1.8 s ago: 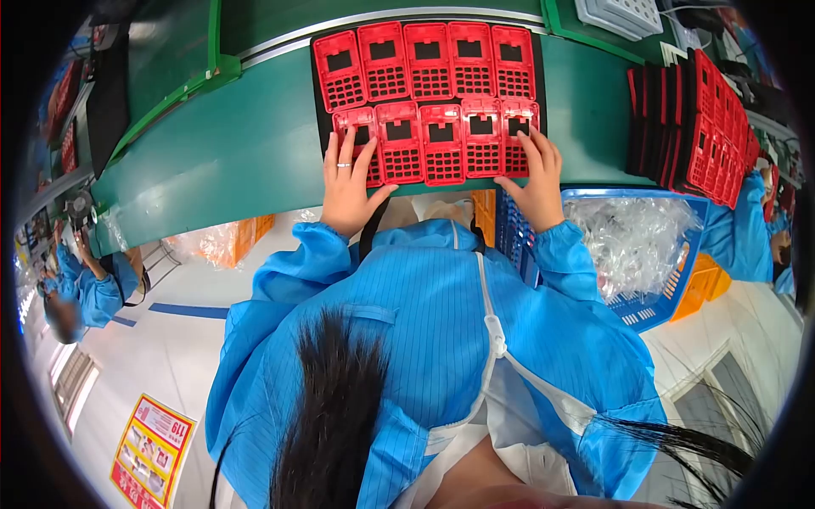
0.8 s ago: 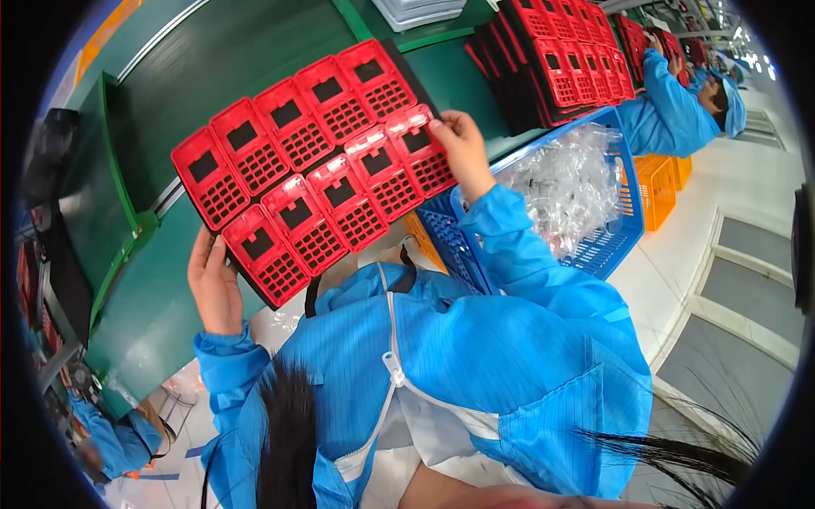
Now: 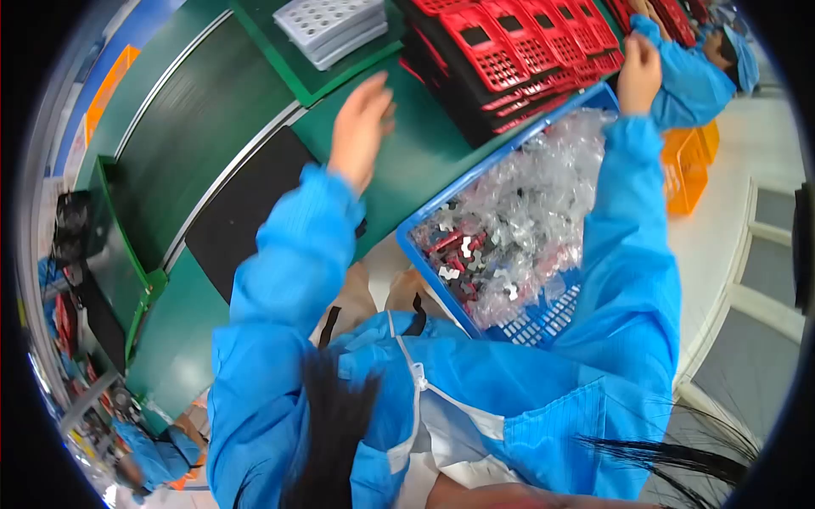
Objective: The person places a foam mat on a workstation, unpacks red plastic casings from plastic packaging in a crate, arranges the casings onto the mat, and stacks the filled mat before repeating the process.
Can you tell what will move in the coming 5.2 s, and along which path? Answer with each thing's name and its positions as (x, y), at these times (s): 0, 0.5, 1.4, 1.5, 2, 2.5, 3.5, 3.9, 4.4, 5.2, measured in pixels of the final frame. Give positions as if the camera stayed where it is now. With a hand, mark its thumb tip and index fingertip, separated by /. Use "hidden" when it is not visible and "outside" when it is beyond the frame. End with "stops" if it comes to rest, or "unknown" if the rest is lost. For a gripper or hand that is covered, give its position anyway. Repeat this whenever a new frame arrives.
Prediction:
red plastic casing: hidden hidden (506, 253) (514, 262) (532, 297) (550, 263) (439, 304) (241, 285) (232, 281) (205, 262)
red plastic casing: hidden hidden (498, 230) (509, 240) hidden hidden (463, 278) (282, 238) (273, 239) (227, 248)
left hand: (390, 101)/(389, 85) (389, 294)/(392, 287) (496, 292)/(484, 269) (513, 282)/(494, 256) (531, 310)/(520, 287) (500, 307)/(501, 286) (433, 283)/(441, 269) (255, 300)/(245, 286) (247, 297)/(240, 278) (223, 285)/(218, 274)
right hand: (627, 45)/(630, 42) (463, 259)/(470, 235) (520, 260)/(513, 247) (527, 277)/(519, 263) (555, 263)/(551, 253) (569, 252)/(562, 246) (515, 293)/(530, 272) (296, 250)/(296, 223) (289, 264)/(285, 242) (245, 274)/(220, 260)

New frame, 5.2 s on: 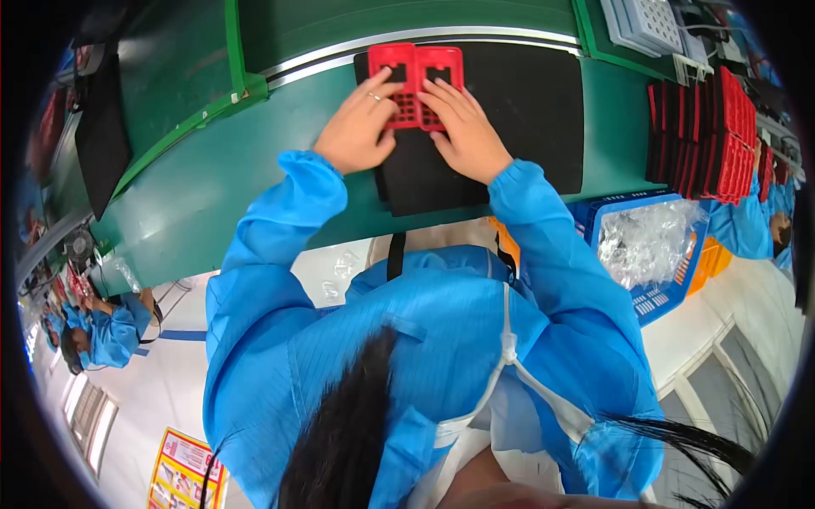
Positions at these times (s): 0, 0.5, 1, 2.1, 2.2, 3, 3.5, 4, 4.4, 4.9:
red plastic casing: (392, 85) (422, 58) stops
red plastic casing: (441, 88) (466, 57) stops
bunch of red plastic casings: hidden (573, 208) (573, 208) (541, 204) (544, 205) (548, 210) (566, 227) (625, 257) (624, 255) (602, 278)
clear plastic wrapping: hidden hidden hidden hidden hidden hidden (574, 249) (631, 282) (635, 280) (636, 270)
left hand: (387, 128)/(395, 111) (478, 130)/(485, 107) (587, 238)/(600, 228) (557, 275)/(566, 262) (557, 281)/(567, 269) (557, 293)/(564, 280) (573, 277)/(580, 265) (657, 258)/(648, 255) (646, 248)/(641, 253) (627, 286)/(620, 280)
right hand: (438, 133)/(422, 96) (604, 231)/(617, 218) (606, 230)/(612, 224) (544, 225)/(546, 214) (541, 231)/(544, 214) (550, 227)/(554, 216) (582, 227)/(589, 219) (662, 258)/(660, 250) (650, 273)/(664, 257) (642, 280)/(639, 264)

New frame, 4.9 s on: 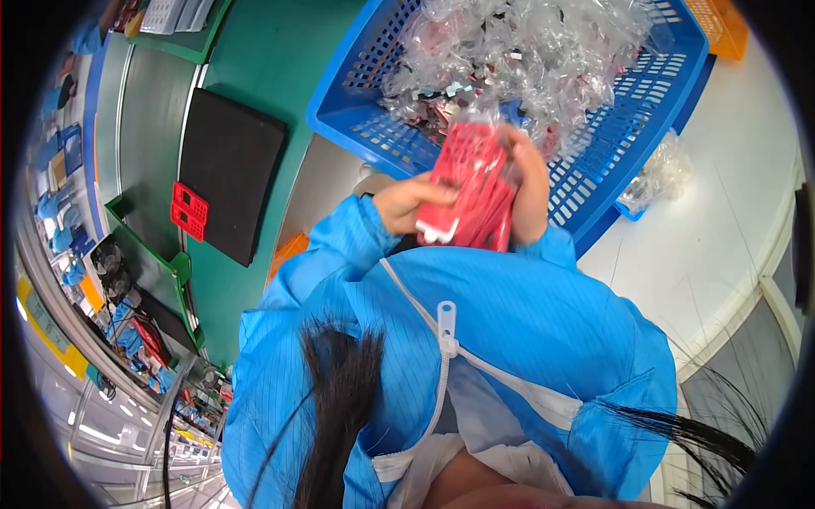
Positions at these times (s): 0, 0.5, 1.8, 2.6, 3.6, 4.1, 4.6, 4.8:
bunch of red plastic casings: (469, 187) (401, 230) (426, 269) (396, 265) (396, 269) (406, 273) (418, 251) (417, 252)
clear plastic wrapping: (484, 146) (435, 185) (553, 89) hidden hidden hidden hidden hidden
left hand: (454, 195)/(480, 177) (361, 211)/(431, 188) (388, 277)/(470, 191) (384, 296)/(428, 186) (388, 302)/(414, 222) (393, 291)/(425, 209) (401, 279)/(436, 199) (398, 268)/(433, 194)
right hand: (514, 148)/(498, 127) (441, 164)/(445, 181) (610, 47)/(617, 51) (438, 217)/(438, 210) (448, 256)/(453, 243) (436, 256)/(449, 243) (465, 225)/(478, 228) (472, 231)/(484, 231)

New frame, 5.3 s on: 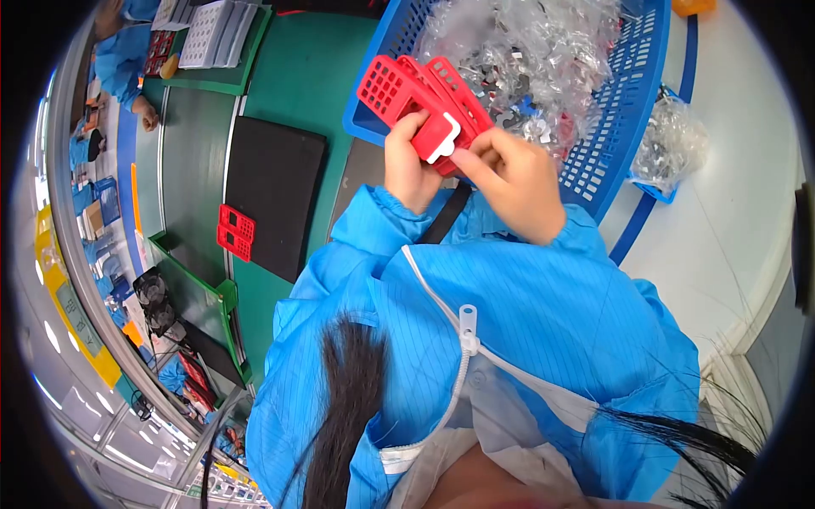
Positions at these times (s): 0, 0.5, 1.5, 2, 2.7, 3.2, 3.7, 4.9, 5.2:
bunch of red plastic casings: (424, 109) (427, 90) (436, 105) (414, 183) (324, 278) (249, 316) (280, 324) (303, 299) (303, 286)
red plastic casing: hidden hidden hidden hidden hidden hidden hidden (272, 195) (257, 220)
left hand: (416, 110)/(437, 97) (414, 87)/(429, 70) (420, 108)/(439, 89) (398, 199)/(417, 171) (321, 291)/(323, 262) (247, 316)/(256, 308) (247, 379)/(261, 381) (296, 315)/(303, 279) (299, 303)/(305, 270)
right hand: (464, 153)/(478, 158) (533, 109)/(540, 124) (504, 134)/(513, 142) (450, 148)/(413, 166) (315, 279)/(319, 253) (269, 340)/(255, 332) (271, 359)/(258, 354) (285, 195)/(260, 174) (286, 222)/(265, 208)

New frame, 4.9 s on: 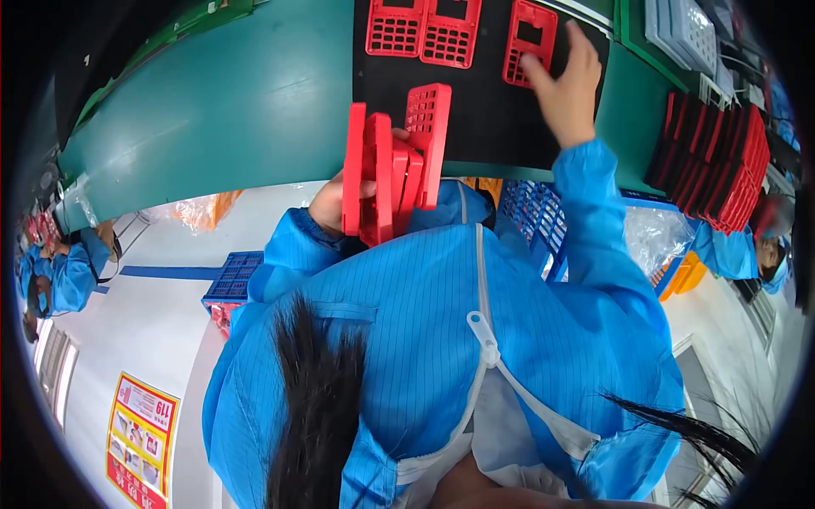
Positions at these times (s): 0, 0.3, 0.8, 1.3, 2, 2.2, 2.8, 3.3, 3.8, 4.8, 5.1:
bunch of red plastic casings: (392, 165) (409, 149) (444, 154) (349, 70) (441, 169) (432, 168) (445, 203) (371, 105) (383, 60) (418, 123) (371, 128)
red plastic casing: (530, 45) (539, 27) stops
red plastic casing: hidden hidden (514, 162) (548, 37) (578, 48) stops
red plastic casing: hidden hidden hidden hidden hidden hidden (591, 143) (621, 132) (593, 61) (600, 68) (600, 68)
left hand: (377, 186)/(402, 129) (394, 171)/(416, 124) (410, 164)/(462, 133) (360, 61)/(354, 39) (446, 189)/(426, 136) (439, 183)/(431, 143) (466, 227)/(463, 168) (359, 122)/(362, 90) (374, 59)/(365, 32) (418, 133)/(411, 99) (377, 147)/(368, 114)
right hand: (524, 60)/(561, 27) (504, 82)/(527, 46) (499, 163)/(506, 129) (510, 87)/(532, 41) (468, 162)/(448, 145) (454, 173)/(466, 133) (605, 139)/(599, 121) (628, 130)/(645, 120) (579, 83)/(625, 55) (455, 136)/(439, 120) (500, 126)/(487, 116)

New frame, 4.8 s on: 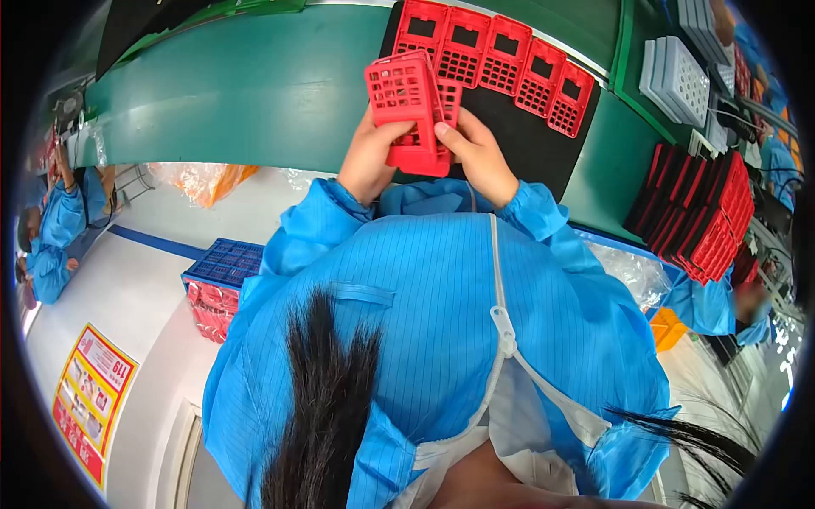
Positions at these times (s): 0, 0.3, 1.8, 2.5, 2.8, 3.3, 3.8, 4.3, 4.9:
bunch of red plastic casings: (411, 112) (374, 110) hidden hidden hidden hidden hidden hidden hidden
red plastic casing: hidden (469, 131) (489, 127) (490, 118) stops
stack of black foam mats: outside outside outside outside outside outside outside outside (201, 135)
left hand: (409, 119)/(410, 94) (376, 125)/(374, 100) (414, 158)/(441, 131) (493, 190)/(506, 192) (514, 217)/(523, 219) (497, 265)/(511, 261) (142, 79)/(152, 79) outside (127, 207)/(146, 194)
right hand: (437, 125)/(429, 114) (478, 128)/(470, 121) (469, 170)/(474, 128) (468, 187)/(476, 165) (542, 281)/(555, 258) (515, 394)/(527, 383) outside outside (265, 118)/(298, 107)

